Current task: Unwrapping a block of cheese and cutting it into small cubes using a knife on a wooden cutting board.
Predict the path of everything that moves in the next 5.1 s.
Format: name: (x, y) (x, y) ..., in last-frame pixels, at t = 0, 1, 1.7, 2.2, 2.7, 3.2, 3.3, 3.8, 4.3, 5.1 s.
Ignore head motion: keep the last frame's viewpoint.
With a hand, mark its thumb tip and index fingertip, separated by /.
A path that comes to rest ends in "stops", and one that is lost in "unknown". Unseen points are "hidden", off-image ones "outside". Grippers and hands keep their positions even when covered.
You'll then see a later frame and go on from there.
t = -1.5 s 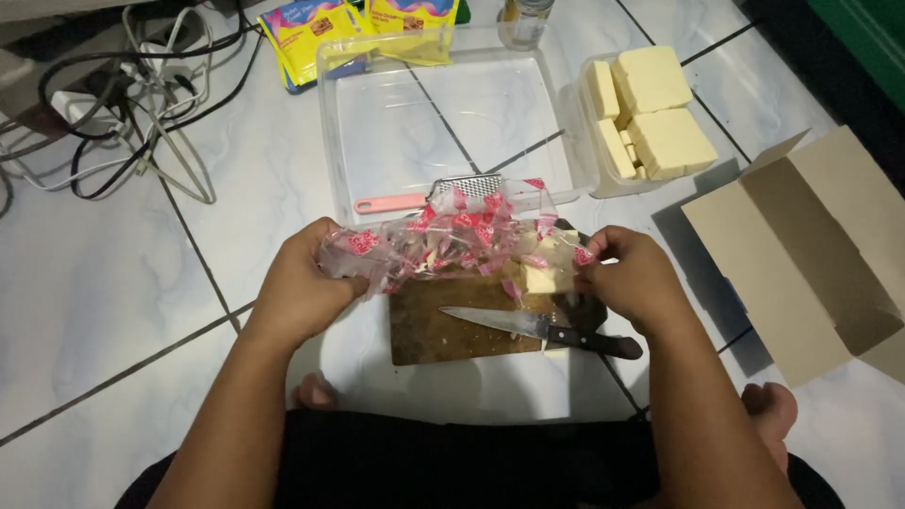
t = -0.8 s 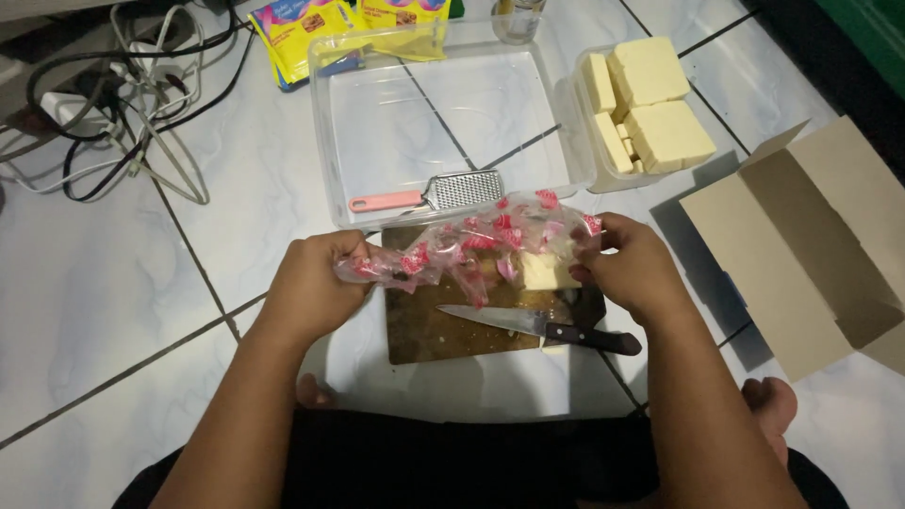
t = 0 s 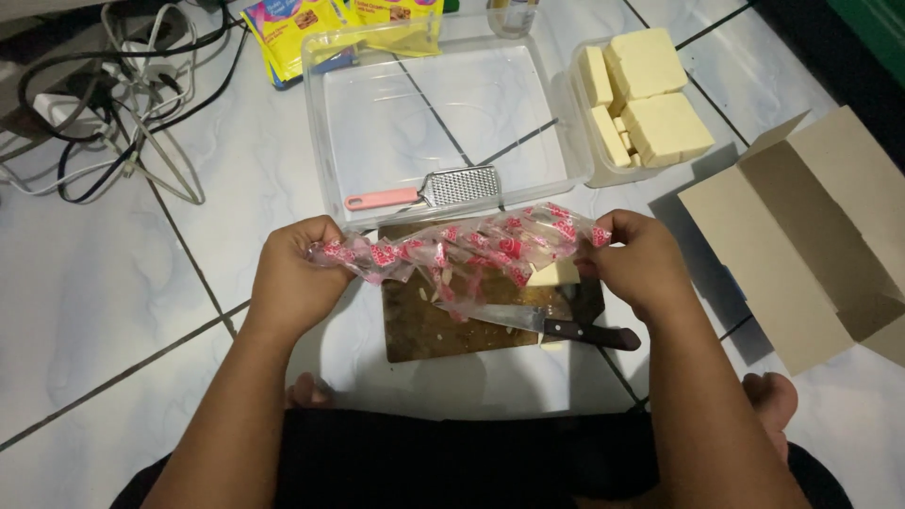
clear plastic wrapper with red print: (464, 249) (443, 215) (437, 222) (438, 224) (435, 231) (440, 232) (438, 235) (447, 230) (472, 226) (658, 152)
left hand: (357, 262)/(341, 267) (372, 257)/(338, 215) (370, 253)/(341, 214) (381, 238)/(362, 208) (407, 241)/(390, 215) (434, 227)/(421, 229) (434, 226)/(421, 232) (413, 227)/(446, 234) (467, 282)/(467, 248) (388, 212)/(383, 197)
right hand: (581, 247)/(581, 246) (582, 232)/(575, 224) (573, 246)/(572, 231) (571, 230)/(564, 229) (550, 220)/(534, 237) (487, 237)/(497, 236) (477, 247)/(489, 230) (462, 255)/(458, 226) (460, 255)/(461, 247) (630, 186)/(652, 213)

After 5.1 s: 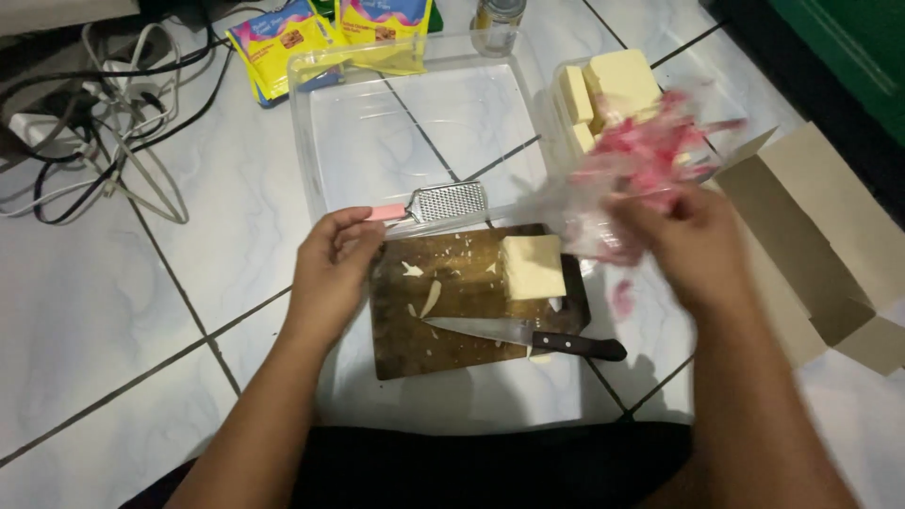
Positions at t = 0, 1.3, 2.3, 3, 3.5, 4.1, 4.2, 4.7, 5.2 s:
clear plastic wrapper with red print: (639, 170) (772, 223) (785, 243) stops
kitchen knife with dark handle: (526, 336) (526, 336) (526, 334) (542, 295) (549, 278) (537, 281) stops
left hand: (378, 230)/(372, 215) (380, 237)/(377, 226) (434, 286)/(432, 280) (510, 376)/(547, 330) (493, 342)/(485, 321) (535, 366)/(535, 380) (540, 366)/(539, 382) (546, 362)/(546, 380) (547, 376)/(550, 384)
right hand: (614, 202)/(636, 228) (779, 262)/(790, 236) (570, 358)/(565, 326) (597, 325)/(595, 313) (595, 314)/(595, 295) (581, 316)/(579, 295) (581, 316)/(578, 295) (582, 313)/(578, 298) (583, 314)/(581, 303)

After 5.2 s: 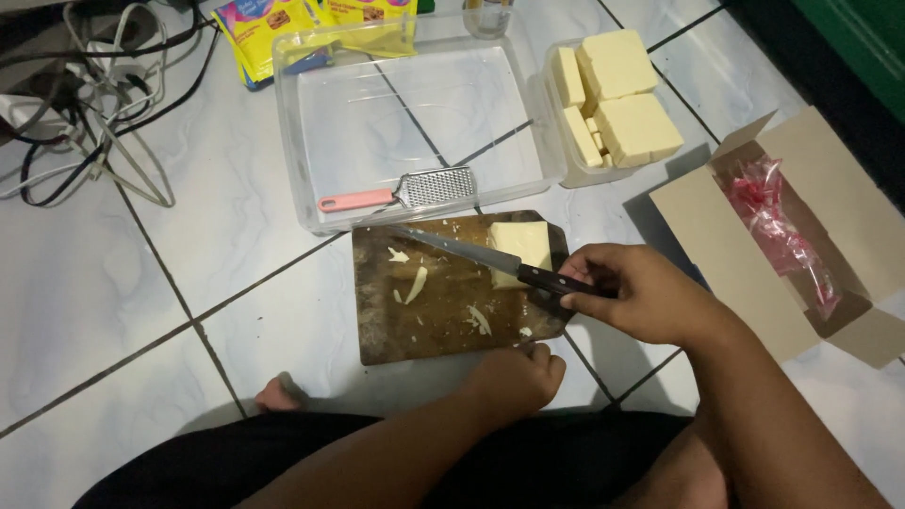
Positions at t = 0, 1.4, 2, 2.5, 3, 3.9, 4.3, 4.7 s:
kitchen knife with dark handle: (513, 267) (544, 246) (517, 308) (496, 309) (453, 316) (464, 295) (429, 321) (461, 299)
left hand: (533, 364)/(536, 372) (518, 333)/(520, 328) (350, 256)/(317, 268) (373, 268)/(337, 296) (375, 269)/(347, 293) (366, 271)/(344, 295) stops
right hand: (566, 301)/(565, 290) (591, 289)/(589, 278) (526, 377)/(540, 361) (504, 367)/(517, 357) (467, 392)/(473, 385) (466, 355)/(476, 358) (442, 375)/(453, 375) (450, 379)/(462, 376)

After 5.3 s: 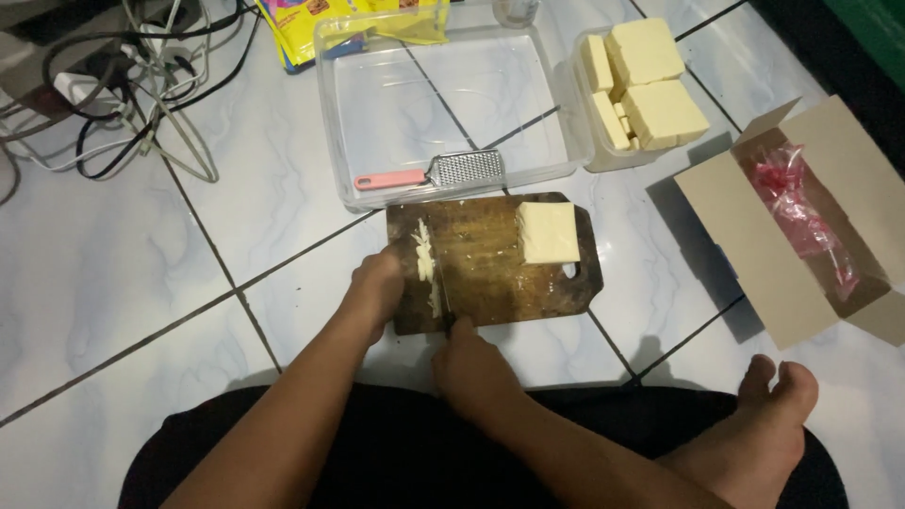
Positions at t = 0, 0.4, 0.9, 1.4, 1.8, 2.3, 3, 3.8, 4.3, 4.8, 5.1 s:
kitchen knife with dark handle: (443, 293) (434, 292) (483, 274) (449, 291) (487, 288) (472, 305) (457, 307) (484, 294) (451, 304) (465, 277) (450, 295)
left hand: (392, 266)/(402, 264) (393, 255)/(414, 262) (405, 245)/(404, 256) (397, 249)/(416, 255) (397, 248)/(418, 258) (402, 247)/(419, 258) (400, 249)/(418, 261) (402, 262)/(393, 255) (381, 246)/(379, 267) (391, 248)/(390, 259) (394, 256)/(404, 270)
right hand: (448, 355)/(456, 351) (444, 351)/(449, 346) (478, 322)/(490, 328) (455, 347)/(463, 346) (501, 364)/(494, 358) (480, 376)/(481, 373) (475, 371)/(480, 361) (501, 373)/(495, 366) (465, 358)/(469, 354) (463, 326)/(477, 331) (451, 338)/(469, 336)

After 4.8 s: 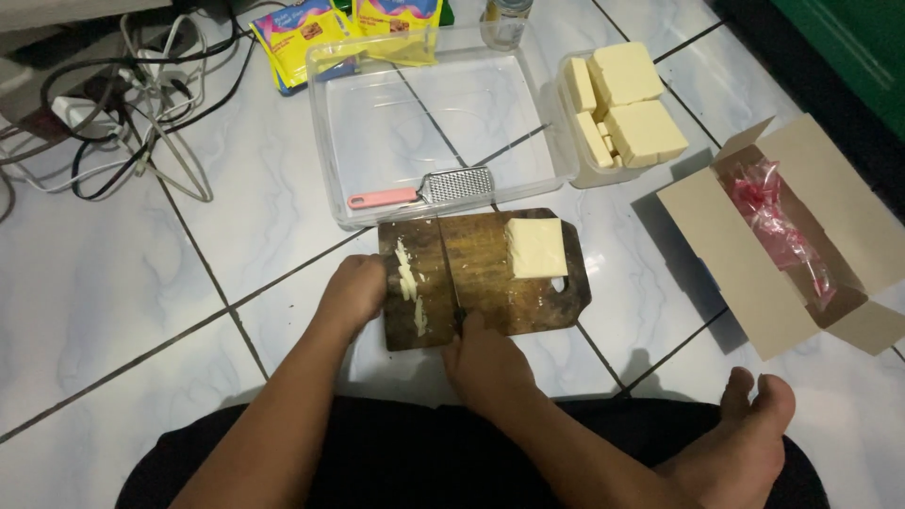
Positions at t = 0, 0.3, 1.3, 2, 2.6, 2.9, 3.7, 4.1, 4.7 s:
kitchen knife with dark handle: (454, 291) (439, 309) (451, 316) (622, 313) (607, 298) (608, 297) (553, 314) (513, 307) (490, 301)
small square block of cheese: (536, 247) (536, 247) (536, 247) (536, 247) (540, 249) (539, 250) (476, 256) (468, 260) (469, 260)
left hand: (381, 264)/(381, 274) (384, 272)/(393, 285) (381, 267)/(387, 286) (463, 274)/(460, 230) (535, 283)/(546, 213) (523, 289)/(544, 215) (472, 301)/(467, 222) (460, 308)/(445, 205) (463, 301)/(443, 231)
right hand: (452, 340)/(467, 345) (440, 352)/(459, 349) (458, 366)/(473, 363) (598, 350)/(600, 374) (613, 330)/(622, 364) (611, 330)/(621, 362) (558, 347)/(570, 359) (522, 359)/(529, 325) (496, 350)/(513, 335)

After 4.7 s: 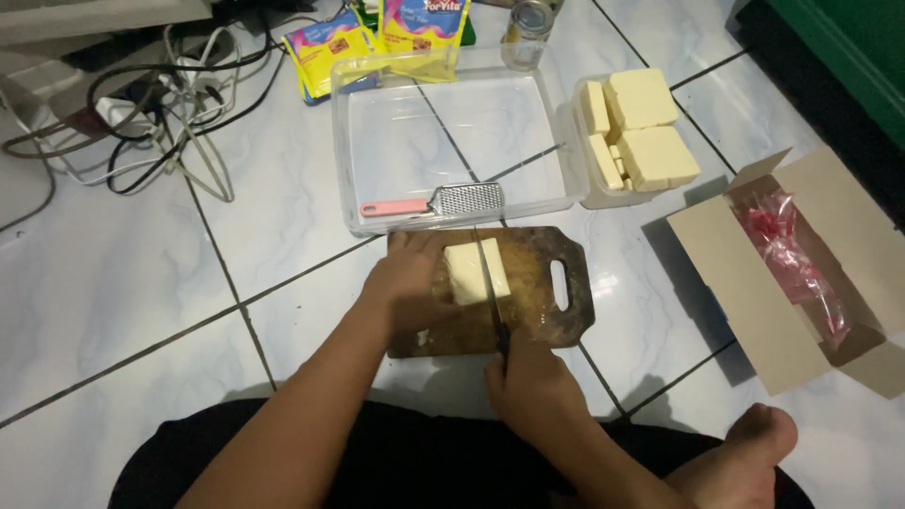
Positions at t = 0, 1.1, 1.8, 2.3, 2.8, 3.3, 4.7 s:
left hand: (468, 312)/(453, 242) (466, 308)/(464, 239) (450, 295)/(456, 234) (443, 300)/(459, 251) (453, 315)/(445, 310) (445, 317)/(478, 271) (452, 321)/(479, 278)
right hand: (498, 363)/(515, 349) (491, 360)/(505, 357) (492, 361)/(506, 363) stops

